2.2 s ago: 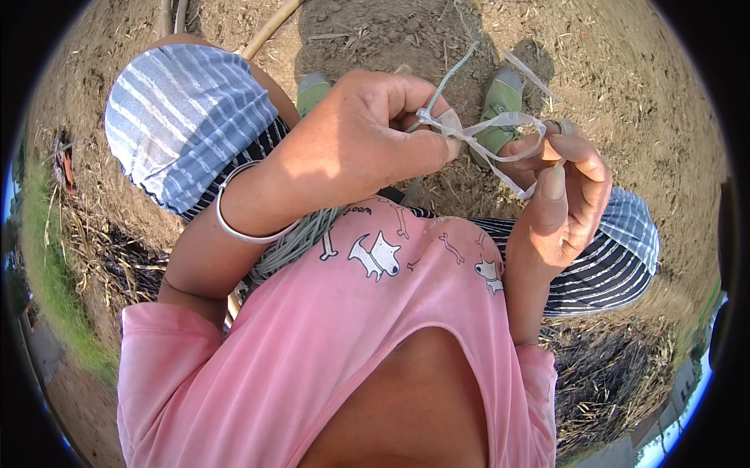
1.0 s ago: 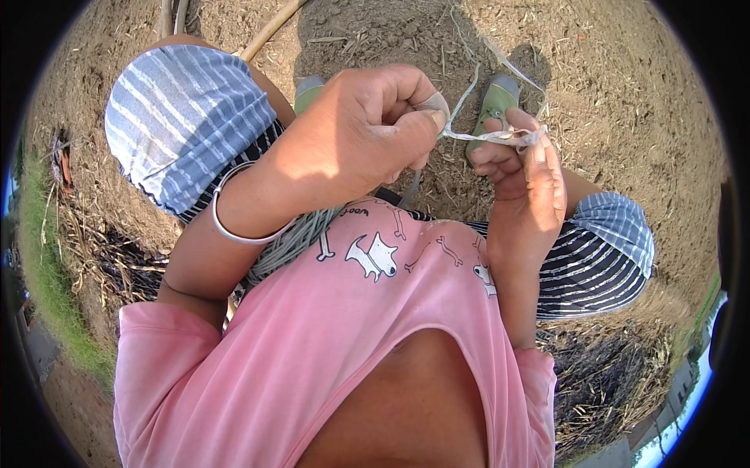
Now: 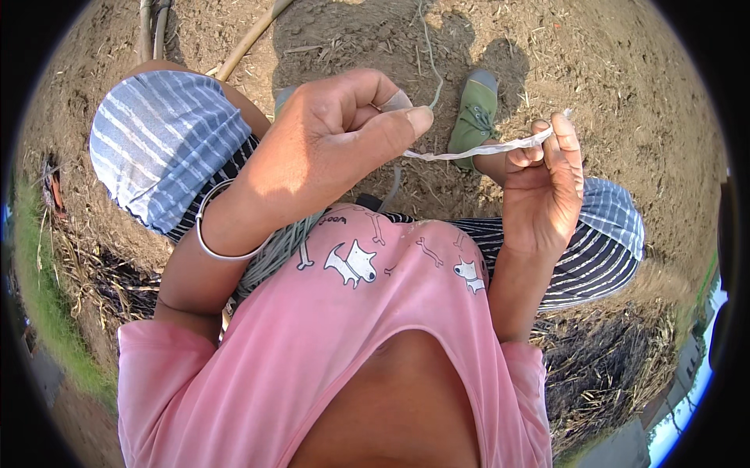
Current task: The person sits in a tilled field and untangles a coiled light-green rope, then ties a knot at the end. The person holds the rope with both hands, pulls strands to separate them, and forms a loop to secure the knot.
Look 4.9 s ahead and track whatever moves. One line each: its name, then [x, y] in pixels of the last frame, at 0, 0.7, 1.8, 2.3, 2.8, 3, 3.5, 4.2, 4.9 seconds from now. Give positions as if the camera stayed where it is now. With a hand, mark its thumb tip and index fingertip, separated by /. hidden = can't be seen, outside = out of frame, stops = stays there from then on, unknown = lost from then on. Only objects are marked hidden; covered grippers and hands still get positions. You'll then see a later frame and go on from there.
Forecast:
light-green rope: [432, 105] [420, 113] [420, 123] [425, 129] [423, 134] [424, 133] [446, 124] [433, 142] [436, 139]
white plastic strip: [486, 150] [491, 134] [446, 118] [456, 96] [454, 112] [451, 114] [458, 99] [449, 124] [484, 120]
left hand: [411, 121]/[404, 124] [405, 129]/[401, 123] [412, 142]/[421, 126] [418, 156]/[416, 136] [418, 150]/[414, 137] [421, 154]/[419, 137] [412, 148]/[425, 128] [406, 154]/[409, 142] [403, 167]/[412, 150]
right hand: [562, 145]/[561, 117] [565, 143]/[562, 116] [435, 146]/[423, 129] [434, 157]/[431, 144] [432, 162]/[433, 150] [429, 162]/[433, 151] [437, 159]/[439, 149] [433, 167]/[425, 151] [439, 146]/[433, 144]

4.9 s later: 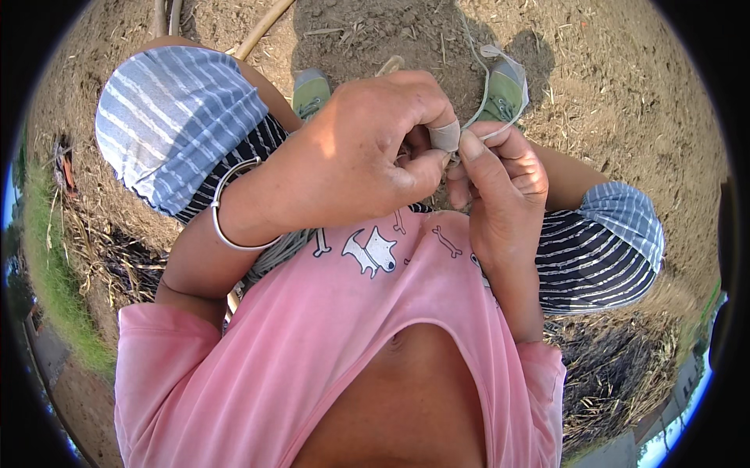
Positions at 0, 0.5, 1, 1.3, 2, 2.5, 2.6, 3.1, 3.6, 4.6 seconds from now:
light-green rope: [464, 129] [466, 138] [476, 130] [479, 119] [472, 120] [478, 119] [477, 119] [466, 154] [475, 157] [479, 158]
white plastic strip: [516, 113] [537, 125] [550, 141] [549, 144] [516, 134] [533, 139] [532, 140] [526, 138] [508, 181] [521, 149]
left hand: [427, 156]/[439, 139] [425, 157]/[438, 145] [446, 154]/[454, 134] [444, 152]/[459, 127] [448, 154]/[459, 135] [445, 140]/[461, 119] [446, 139]/[460, 118] [445, 162]/[460, 146] [444, 150]/[458, 141] [449, 166]/[471, 138]
right hand: [467, 137]/[460, 134] [487, 147]/[480, 145] [499, 143]/[485, 135] [495, 141]/[477, 131] [512, 136]/[480, 141] [517, 138]/[477, 135] [524, 139]/[480, 133] [532, 149]/[502, 188] [552, 165]/[522, 211] [494, 182]/[476, 198]

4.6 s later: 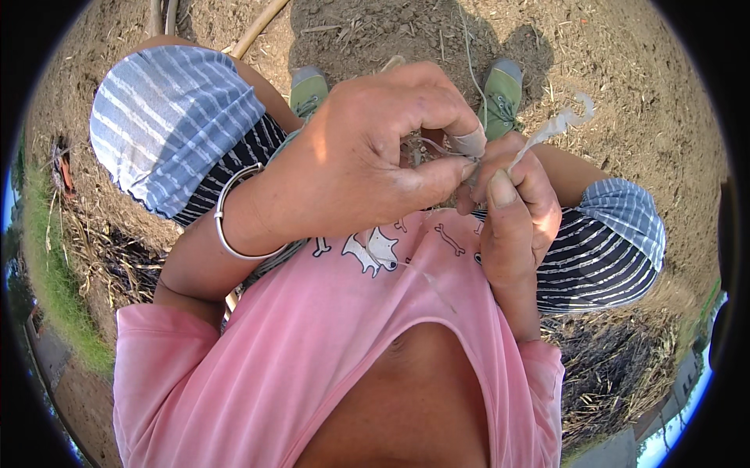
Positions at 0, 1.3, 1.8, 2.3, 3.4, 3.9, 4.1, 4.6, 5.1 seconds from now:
light-green rope: [479, 158] [488, 156] [487, 151] [491, 150] [474, 144] [468, 146] [470, 147] [466, 157] [459, 158]
white plastic strip: [523, 150] [540, 157] [540, 161] [536, 164] [498, 139] [494, 120] [493, 120] [485, 122] [482, 120]
left hand: [449, 166]/[471, 138] [458, 165]/[469, 140] [451, 159]/[468, 138] [459, 159]/[476, 133] [457, 163]/[461, 137] [450, 158]/[457, 134] [451, 158]/[458, 137] [449, 168]/[455, 148] [439, 166]/[448, 150]
right hand: [495, 183]/[476, 198] [524, 177]/[494, 178] [521, 157]/[497, 143] [499, 157]/[499, 142] [484, 150]/[477, 136] [473, 153]/[471, 146] [472, 155]/[471, 150] [469, 158]/[471, 159] [464, 165]/[466, 163]

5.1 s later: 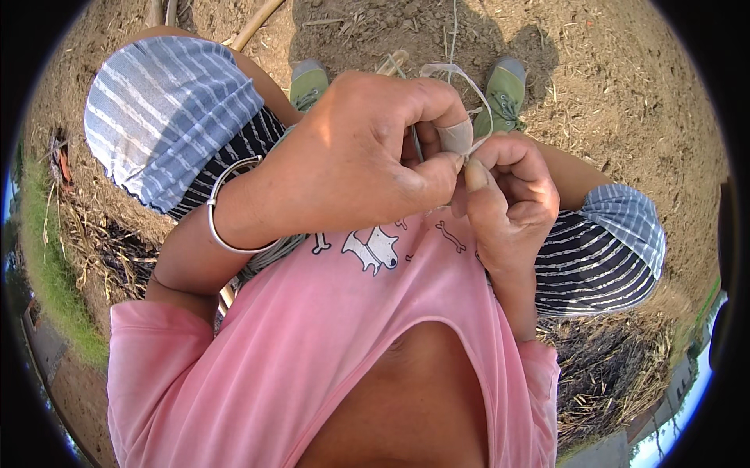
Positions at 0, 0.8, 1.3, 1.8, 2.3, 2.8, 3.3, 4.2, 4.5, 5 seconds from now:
white plastic strip: [487, 121] [479, 121] [479, 122] [475, 124] [476, 120] [473, 122] [473, 123] [473, 121] [470, 124] [458, 186]
left hand: [442, 166]/[452, 150] [442, 167]/[446, 154] [437, 167]/[442, 158] [428, 170]/[436, 162] [434, 158]/[437, 148] [437, 161]/[438, 152] [431, 165]/[434, 160] [438, 162]/[441, 151] stops
right hand: [468, 166]/[470, 163] [452, 177]/[470, 163] [449, 178]/[464, 165] [451, 178]/[461, 167] [454, 178]/[466, 173] [448, 173]/[461, 156] [452, 172]/[461, 164] [452, 166]/[464, 155] [452, 172]/[463, 160] [460, 176]/[464, 167]

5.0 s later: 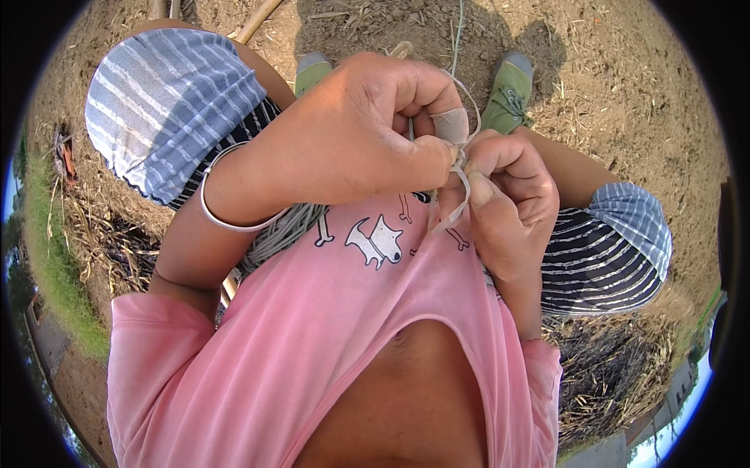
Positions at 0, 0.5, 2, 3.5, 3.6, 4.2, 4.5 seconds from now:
white plastic strip: [464, 178] [476, 122] [472, 144] [465, 159] [465, 156] [479, 138] [474, 139]
right hand: [466, 168]/[470, 158] [466, 160]/[464, 144] [475, 161]/[476, 149] [462, 161]/[472, 132] [460, 162]/[471, 131] [465, 153]/[488, 117] [456, 154]/[481, 114]

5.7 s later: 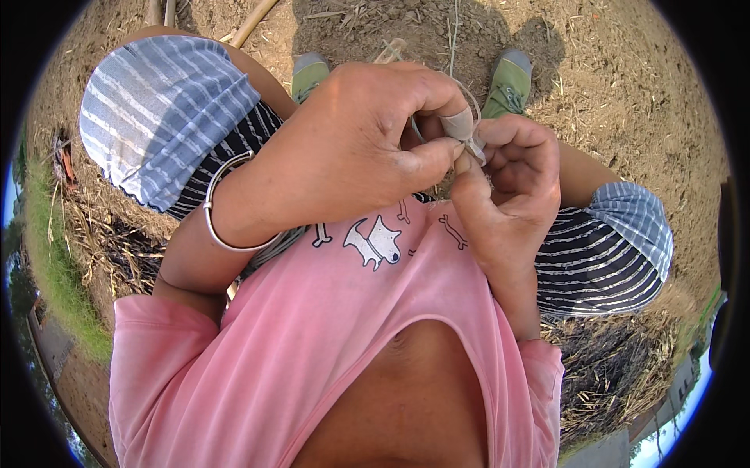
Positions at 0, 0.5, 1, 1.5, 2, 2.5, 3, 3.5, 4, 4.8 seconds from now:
light-green rope: [465, 140] [459, 133] [463, 142] [457, 128] [462, 135] [465, 135] [464, 142] [468, 144] [433, 59] [415, 47]
white plastic strip: [476, 150] [469, 140] [471, 134] [467, 126] [472, 128] [475, 130] [477, 138] [481, 136] [428, 37] [406, 28]
left hand: [444, 149]/[454, 125] [440, 138]/[440, 118] [449, 152]/[446, 145] [445, 136]/[439, 128] [446, 145]/[446, 130] [448, 144]/[453, 119] [444, 148]/[452, 125] [445, 158]/[452, 140] [434, 132]/[435, 112] [446, 131]/[435, 120]
right hand: [452, 154]/[486, 127] [460, 154]/[482, 126] [477, 143]/[488, 115] [456, 156]/[469, 142] [459, 152]/[465, 136] [458, 155]/[466, 140] [461, 158]/[471, 140] [468, 161]/[474, 145] [451, 137]/[451, 118] [452, 127]/[449, 113]

